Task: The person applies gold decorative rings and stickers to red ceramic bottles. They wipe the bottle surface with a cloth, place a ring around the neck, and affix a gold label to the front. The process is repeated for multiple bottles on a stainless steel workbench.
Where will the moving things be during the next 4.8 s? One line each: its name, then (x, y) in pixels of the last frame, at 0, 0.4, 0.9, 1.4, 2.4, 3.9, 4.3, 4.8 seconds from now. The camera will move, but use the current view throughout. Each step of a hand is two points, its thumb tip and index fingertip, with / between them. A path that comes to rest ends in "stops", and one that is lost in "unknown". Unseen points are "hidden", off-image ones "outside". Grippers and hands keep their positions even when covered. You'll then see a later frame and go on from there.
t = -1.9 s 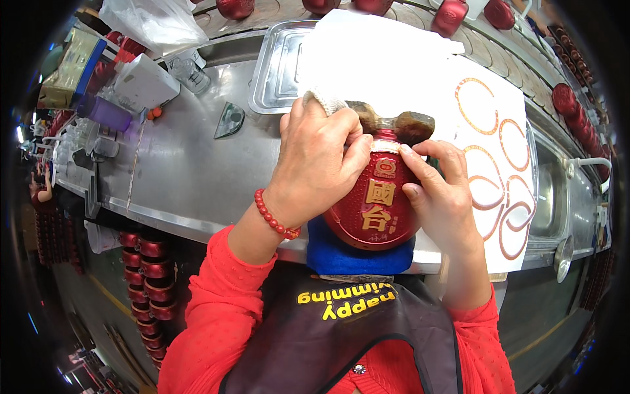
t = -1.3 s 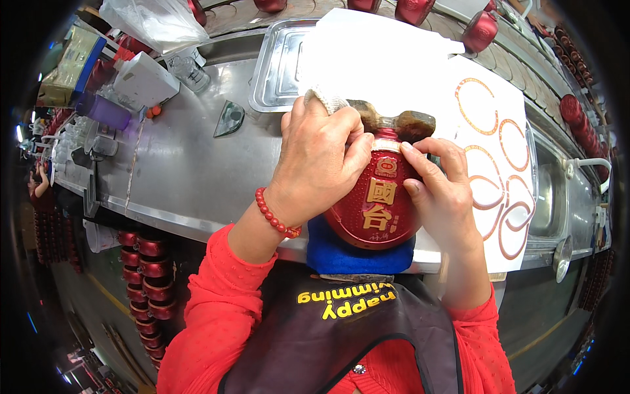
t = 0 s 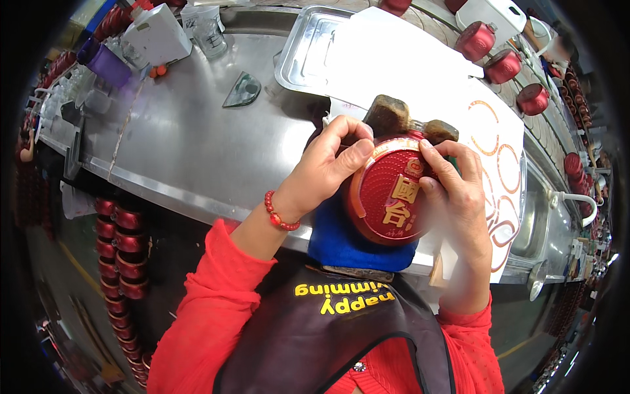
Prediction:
red ceramic bottle with gold characters: (393, 190) (392, 189) (393, 190) (393, 191) (397, 190) (396, 201) stops
gold ring decal: (400, 144) (398, 144) (398, 142) (398, 141) (407, 144) (434, 183) (432, 199) (433, 186)
left hand: (374, 148)/(371, 139) (367, 178)/(368, 137) (368, 212)/(365, 135) (369, 217)/(363, 134) (377, 227)/(375, 156) (423, 200)/(437, 164) (423, 212)/(441, 176) (417, 201)/(439, 166)

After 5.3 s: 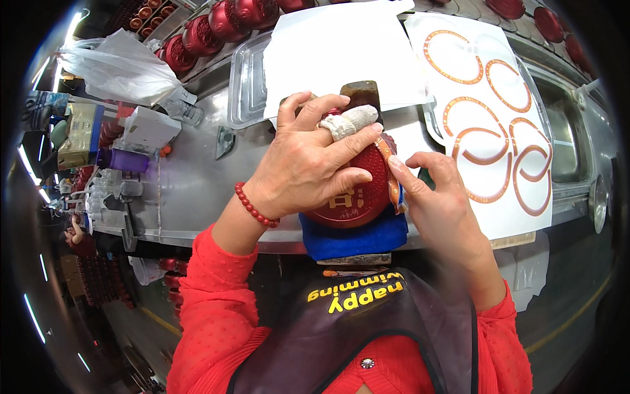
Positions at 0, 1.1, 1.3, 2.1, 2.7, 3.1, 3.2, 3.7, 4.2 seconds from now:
red ceramic bottle with gold characters: (352, 182) (339, 166) (339, 164) (339, 161) (338, 166) stops
gold ring decal: (385, 148) (339, 120) (339, 119) (340, 122) (335, 119) stops
green plastic scraper: (425, 177) (423, 175) (424, 174) (426, 177) (428, 179) (429, 182) (428, 184) (427, 189) (419, 208)
left hand: (371, 180)/(377, 128) (375, 212)/(374, 208) (370, 214)/(373, 214) (396, 217)/(409, 173) (392, 208)/(382, 200) (371, 214)/(369, 211) (370, 213)/(368, 211) (363, 219)/(364, 217) (340, 235)/(338, 236)
right hand: (409, 198)/(391, 161) (415, 194)/(392, 158) (416, 193)/(391, 160) (425, 211)/(404, 183) (424, 192)/(394, 166) (427, 194)/(394, 172) (419, 199)/(391, 176) (415, 205)/(389, 180) (413, 222)/(381, 199)

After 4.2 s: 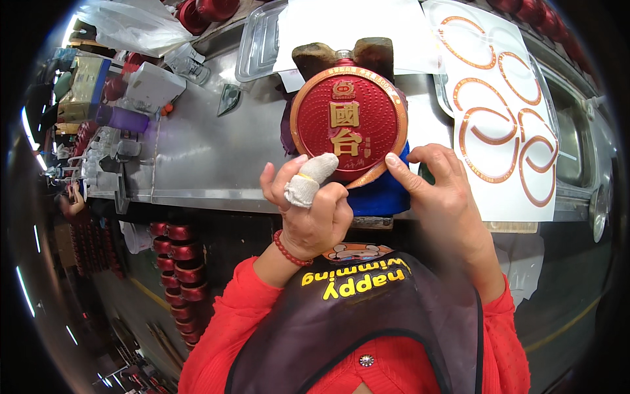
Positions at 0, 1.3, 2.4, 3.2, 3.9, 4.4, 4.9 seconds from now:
red ceramic bottle with gold characters: (348, 122) (347, 123) (349, 121) (348, 122) (354, 120) (359, 119) (367, 120)
gold ring decal: (346, 71) (351, 67) (357, 66) (358, 65) (360, 66) (361, 65) (372, 66)
left hand: (341, 194)/(339, 193) (322, 169)/(315, 169) (328, 164)/(317, 161) (350, 175)/(294, 130) (357, 176)/(294, 125) (359, 175)/(290, 129) (388, 224)/(346, 161)
right hand: (418, 189)/(388, 156) (404, 202)/(370, 170) (410, 200)/(371, 170) (404, 197)/(385, 158) (384, 164)/(420, 107) (391, 164)/(427, 106) (392, 166)/(426, 107)

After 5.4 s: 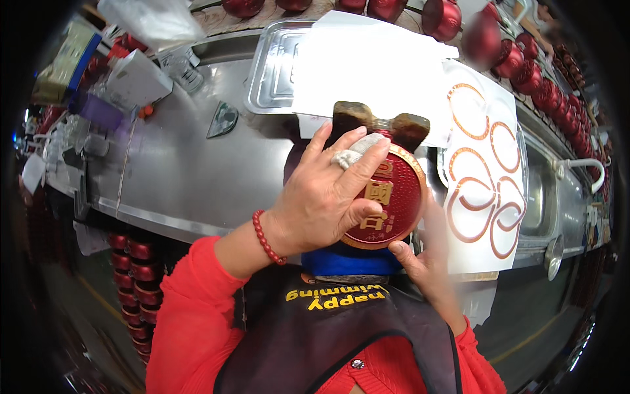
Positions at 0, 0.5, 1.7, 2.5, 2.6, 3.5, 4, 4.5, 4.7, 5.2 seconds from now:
red ceramic bottle with gold characters: (377, 192) (376, 188) (362, 196) (376, 194) stops
gold ring decal: (394, 150) (375, 138) (368, 137) (374, 134) stops
green plastic scraper: hidden (459, 231) (327, 198) (447, 218) (446, 217) (439, 194) (458, 209) (435, 211) stops
purple cloth: (294, 163) (294, 163) (294, 163) (301, 154) (306, 152) hidden hidden (357, 171) (348, 192) (364, 190)
left hand: (385, 219)/(384, 144) (395, 268)/(419, 232) (345, 251)/(305, 194) (308, 168)/(300, 154) (315, 166)/(308, 154) (375, 241)/(389, 233) (442, 189)/(432, 182) (361, 156)/(378, 141) (345, 207)/(363, 191) (381, 221)/(394, 211)
right hand: (385, 245)/(425, 187) (445, 232)/(460, 203) (338, 198)/(342, 186) (446, 214)/(454, 197) (444, 215)/(451, 197) (449, 184)/(448, 171) (468, 197)/(465, 185) (435, 211)/(437, 197) stops

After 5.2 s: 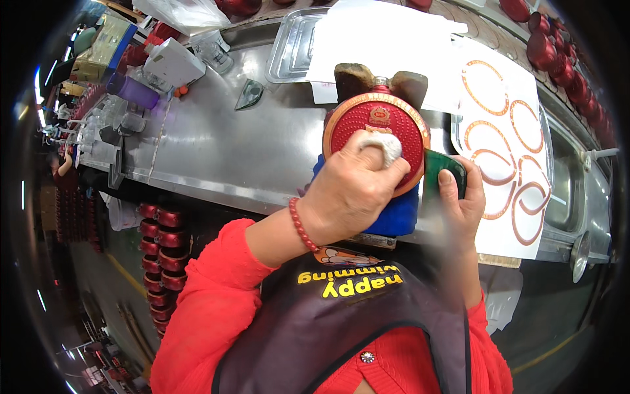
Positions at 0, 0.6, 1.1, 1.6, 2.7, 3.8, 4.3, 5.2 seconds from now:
red ceramic bottle with gold characters: (377, 144) (377, 144) (377, 144) (377, 144) (377, 144) (374, 145) (373, 166) (202, 301)
gold ring decal: (379, 98) (379, 98) (379, 98) (379, 98) (379, 98) (379, 98) (375, 141) (188, 295)
green plastic scraper: (444, 175) (441, 178) (443, 174) (442, 176) (431, 201) (444, 182) (504, 107) hidden
purple cloth: (361, 136) (378, 133) (351, 144) (328, 153) (361, 180) (311, 140) stops
left hand: (383, 174)/(396, 163) (375, 140)/(388, 129) (370, 188)/(387, 172) (329, 158)/(336, 141) (356, 204)/(368, 195) (342, 189)/(334, 130) (372, 111)/(379, 103) (186, 307)/(186, 306)
right hand: (442, 171)/(448, 159) (440, 174)/(447, 162) (441, 171)/(447, 157) (440, 173)/(445, 162) (431, 197)/(438, 183) (443, 180)/(452, 169) (507, 95)/(499, 69) (396, 58)/(398, 48)

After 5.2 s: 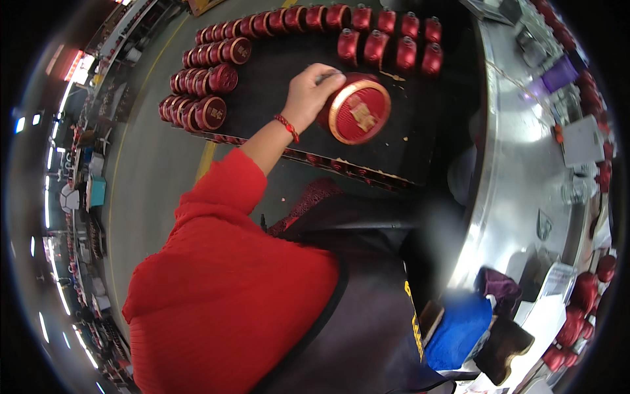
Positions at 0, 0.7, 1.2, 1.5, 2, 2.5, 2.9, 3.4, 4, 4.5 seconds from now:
red ceramic bottle with gold characters: (355, 109) (254, 49) (256, 50) hidden hidden hidden hidden hidden hidden hidden
gold ring decal: (358, 85) (258, 39) (260, 39) hidden hidden hidden hidden hidden hidden hidden
plain red ceramic bottle: hidden hidden hidden hidden (468, 379) (484, 352) stops
white paper cover sheet: (539, 320) (539, 320) (539, 320) (539, 320) (539, 320) (539, 320) (539, 320) (535, 337) (536, 341) (528, 342)
left hand: (341, 78)/(339, 75) (252, 38)/(247, 40) (254, 38)/(248, 41) (279, 24)/(266, 19) (429, 372)/(494, 381) (503, 345)/(506, 332) (523, 295)/(519, 295) (523, 302)/(526, 300) (525, 303)/(528, 301) (535, 276)/(540, 275)
right hand: (514, 334)/(519, 335) (539, 325)/(544, 328) (539, 369)/(543, 370) unknown

